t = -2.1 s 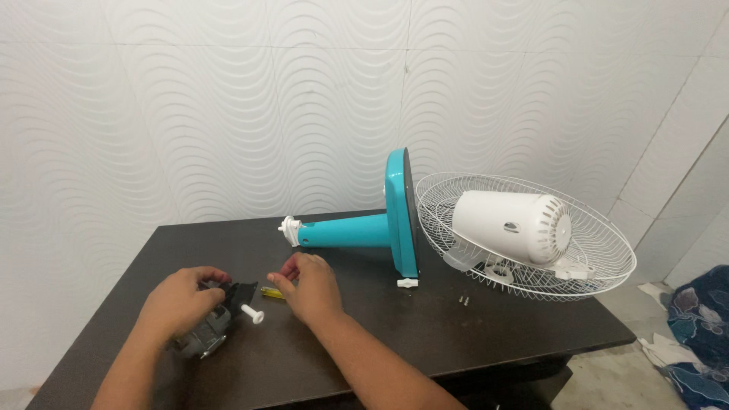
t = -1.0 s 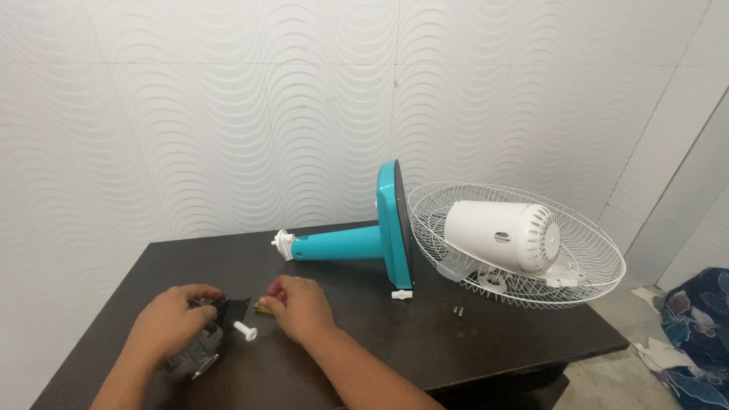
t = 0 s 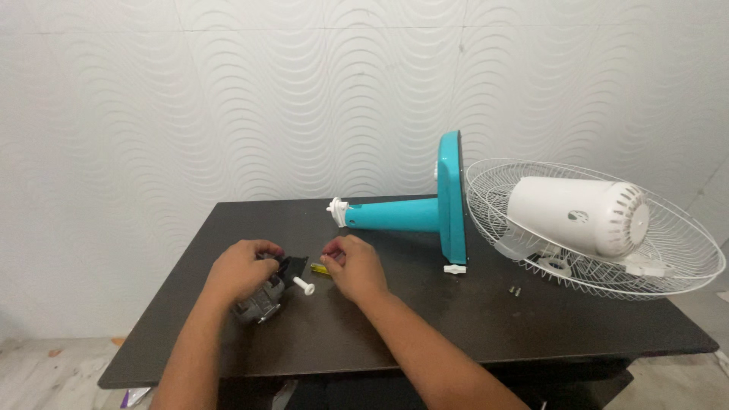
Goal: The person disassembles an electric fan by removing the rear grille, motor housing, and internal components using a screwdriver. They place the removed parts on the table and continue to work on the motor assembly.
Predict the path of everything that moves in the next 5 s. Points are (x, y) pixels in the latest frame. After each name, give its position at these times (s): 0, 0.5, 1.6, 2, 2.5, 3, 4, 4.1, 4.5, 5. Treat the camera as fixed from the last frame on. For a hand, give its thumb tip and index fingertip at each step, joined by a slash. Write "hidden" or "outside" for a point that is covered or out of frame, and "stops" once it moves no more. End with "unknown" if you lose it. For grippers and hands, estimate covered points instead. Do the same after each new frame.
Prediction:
grey metal fan motor: (260, 300) (259, 297) (265, 297) (263, 301) (265, 298) (269, 300) (264, 303) (258, 302) (261, 293) (265, 283)
left hand: (271, 270)/(275, 256) (265, 265)/(271, 252) (273, 266)/(279, 253) (273, 269)/(279, 255) (273, 264)/(279, 250) (282, 269)/(282, 254) (280, 268)/(280, 254) (277, 270)/(280, 256) (278, 263)/(279, 248) (279, 253)/(279, 244)
right hand: (324, 260)/(328, 255) (330, 253)/(331, 246) (529, 302)/(535, 297) (530, 300)/(534, 297) (530, 298)/(538, 295) (529, 304)/(543, 298) (531, 304)/(540, 297) (537, 304)/(549, 295) (442, 330)/(448, 329) (319, 250)/(334, 254)

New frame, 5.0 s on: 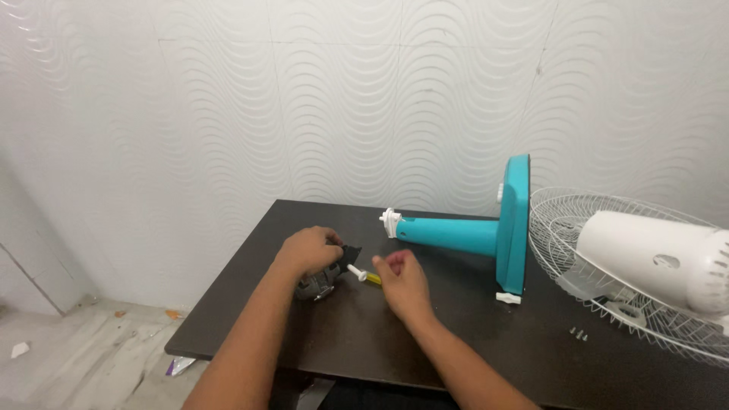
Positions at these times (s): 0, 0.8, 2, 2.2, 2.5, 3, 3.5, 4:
black gearbox cover with white knob: (352, 263) (354, 257) (378, 257) (391, 257) (422, 255) (445, 285) (540, 339) (550, 317)
right hand: (374, 256)/(387, 262) (358, 272)/(370, 233) (383, 266)/(387, 252) (391, 263)/(399, 250) (426, 263)/(426, 255) (428, 292)/(444, 280) (522, 334)/(537, 329) (507, 297)/(539, 241)

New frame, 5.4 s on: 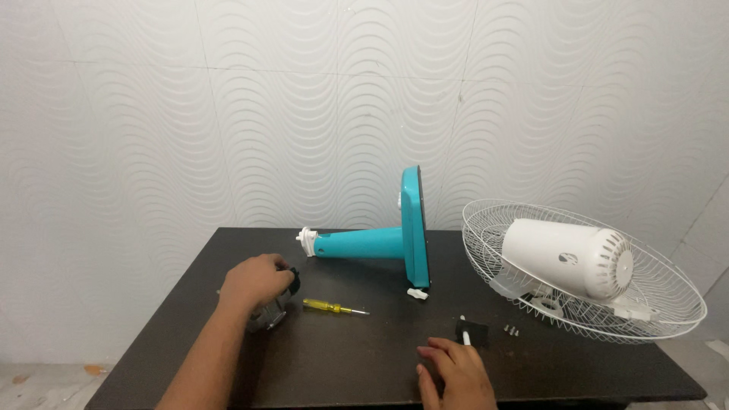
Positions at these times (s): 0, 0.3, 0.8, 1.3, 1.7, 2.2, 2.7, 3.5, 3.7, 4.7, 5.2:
grey metal fan motor: (269, 310) (274, 313) (265, 310) (264, 307) (271, 315) (270, 313) (275, 295) (261, 283) (260, 290) (270, 286) (268, 286)
yellow screwdriver: (333, 307) (333, 307) (333, 307) (333, 307) (333, 307) (333, 307) (333, 307) (333, 307) (333, 307) (312, 334) (304, 307)
left hand: (287, 278)/(284, 270) (291, 280)/(285, 273) (272, 260)/(274, 251) (282, 277)/(272, 254) (295, 271)/(285, 262) (284, 264)/(279, 273) (276, 259)/(266, 262) (239, 255)/(245, 258) (244, 259)/(245, 258) (255, 270)/(250, 253) (267, 309)/(272, 264)
right hand: (424, 369)/(424, 347) (447, 350)/(452, 334) (323, 300)/(327, 289) (306, 292)/(310, 282) (302, 295)/(305, 281) (297, 308)/(301, 298) (291, 323)/(304, 309) (295, 318)/(319, 313) (292, 339)/(309, 322) (310, 316)/(325, 306) (299, 296)/(315, 293)

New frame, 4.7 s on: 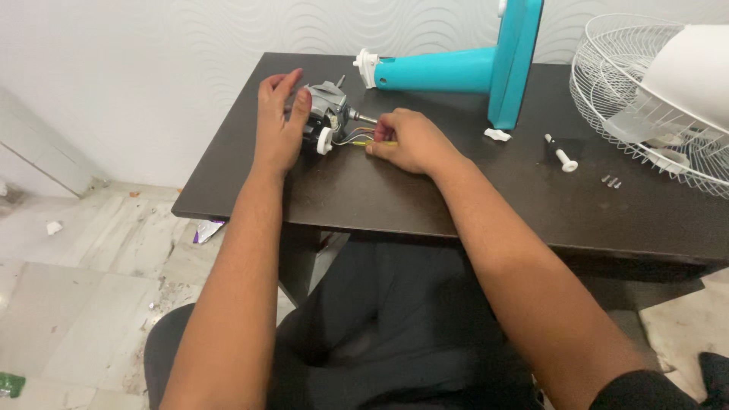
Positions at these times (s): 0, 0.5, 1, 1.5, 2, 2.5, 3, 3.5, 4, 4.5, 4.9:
grey metal fan motor: (323, 114) (321, 112) (315, 113) (311, 111) (315, 111) (313, 110) stops
yellow screwdriver: (374, 143) (360, 68) (271, 76) (239, 78) (258, 75) (265, 75) (284, 95) (277, 65) (281, 65) (286, 70) (294, 68)
left hand: (305, 91)/(299, 73) (321, 138)/(324, 86) (300, 105)/(302, 89) (296, 102)/(297, 87) (300, 106)/(301, 93) (295, 99)/(301, 88) (295, 102)/(300, 92) (293, 100)/(298, 91) (308, 103)/(294, 92) (301, 106)/(288, 95) (299, 106)/(288, 94)
right hand: (368, 150)/(383, 141) (356, 122)/(373, 122) (342, 132)/(348, 135) (330, 142)/(331, 128) (335, 139)/(337, 132) (334, 133)/(337, 127) (337, 136)/(339, 135) (334, 129)/(335, 132) (348, 115)/(343, 126) stops

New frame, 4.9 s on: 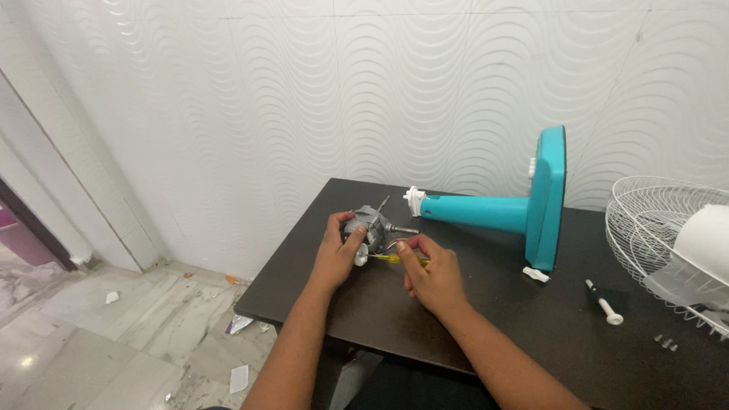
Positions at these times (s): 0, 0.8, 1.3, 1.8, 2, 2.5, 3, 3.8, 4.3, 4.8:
grey metal fan motor: (367, 230) (368, 230) (366, 228) (366, 229) (367, 228) (366, 230) (367, 229) (367, 230) (366, 227) (382, 228)
yellow screwdriver: (398, 259) (400, 262) (394, 261) (397, 258) (401, 260) (399, 262) (396, 258) (394, 261) (383, 285) (384, 281)
left hand: (360, 228)/(351, 216) (361, 227)/(352, 214) (359, 226)/(350, 215) (359, 225)/(350, 212) (359, 225)/(349, 214) (359, 227)/(350, 213) (360, 225)/(350, 212) (359, 226)/(350, 213) (359, 224)/(349, 211) (379, 237)/(370, 215)
right hand: (399, 246)/(398, 256) (394, 264)/(396, 260) (397, 253)/(403, 256) (397, 251)/(391, 254) (388, 259)/(390, 251) (396, 248)/(392, 250) (399, 251)/(400, 257) (394, 256)/(395, 250) (378, 287)/(379, 279) (378, 266)/(386, 260)

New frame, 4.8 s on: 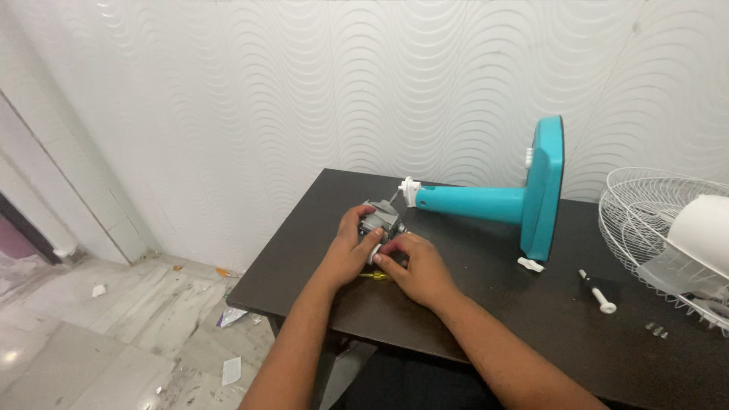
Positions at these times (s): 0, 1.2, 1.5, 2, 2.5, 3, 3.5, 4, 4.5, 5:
small silver screw: hidden hidden hidden hidden hidden hidden (392, 248) (485, 308) (664, 356) (667, 352)
left hand: (376, 232)/(367, 210) (390, 239)/(365, 207) (386, 244)/(365, 208) (386, 238)/(367, 207) (386, 240)/(368, 209) (386, 236)/(367, 207) (383, 238)/(364, 210) (386, 231)/(365, 206) stops
right hand: (377, 261)/(385, 255) (384, 255)/(388, 254) (385, 257)/(386, 252) (384, 257)/(389, 256) (383, 258)/(388, 259) (384, 257)/(386, 260) (394, 249)/(402, 248) (493, 314)/(491, 302) (666, 392)/(666, 365) (632, 389)/(660, 356)

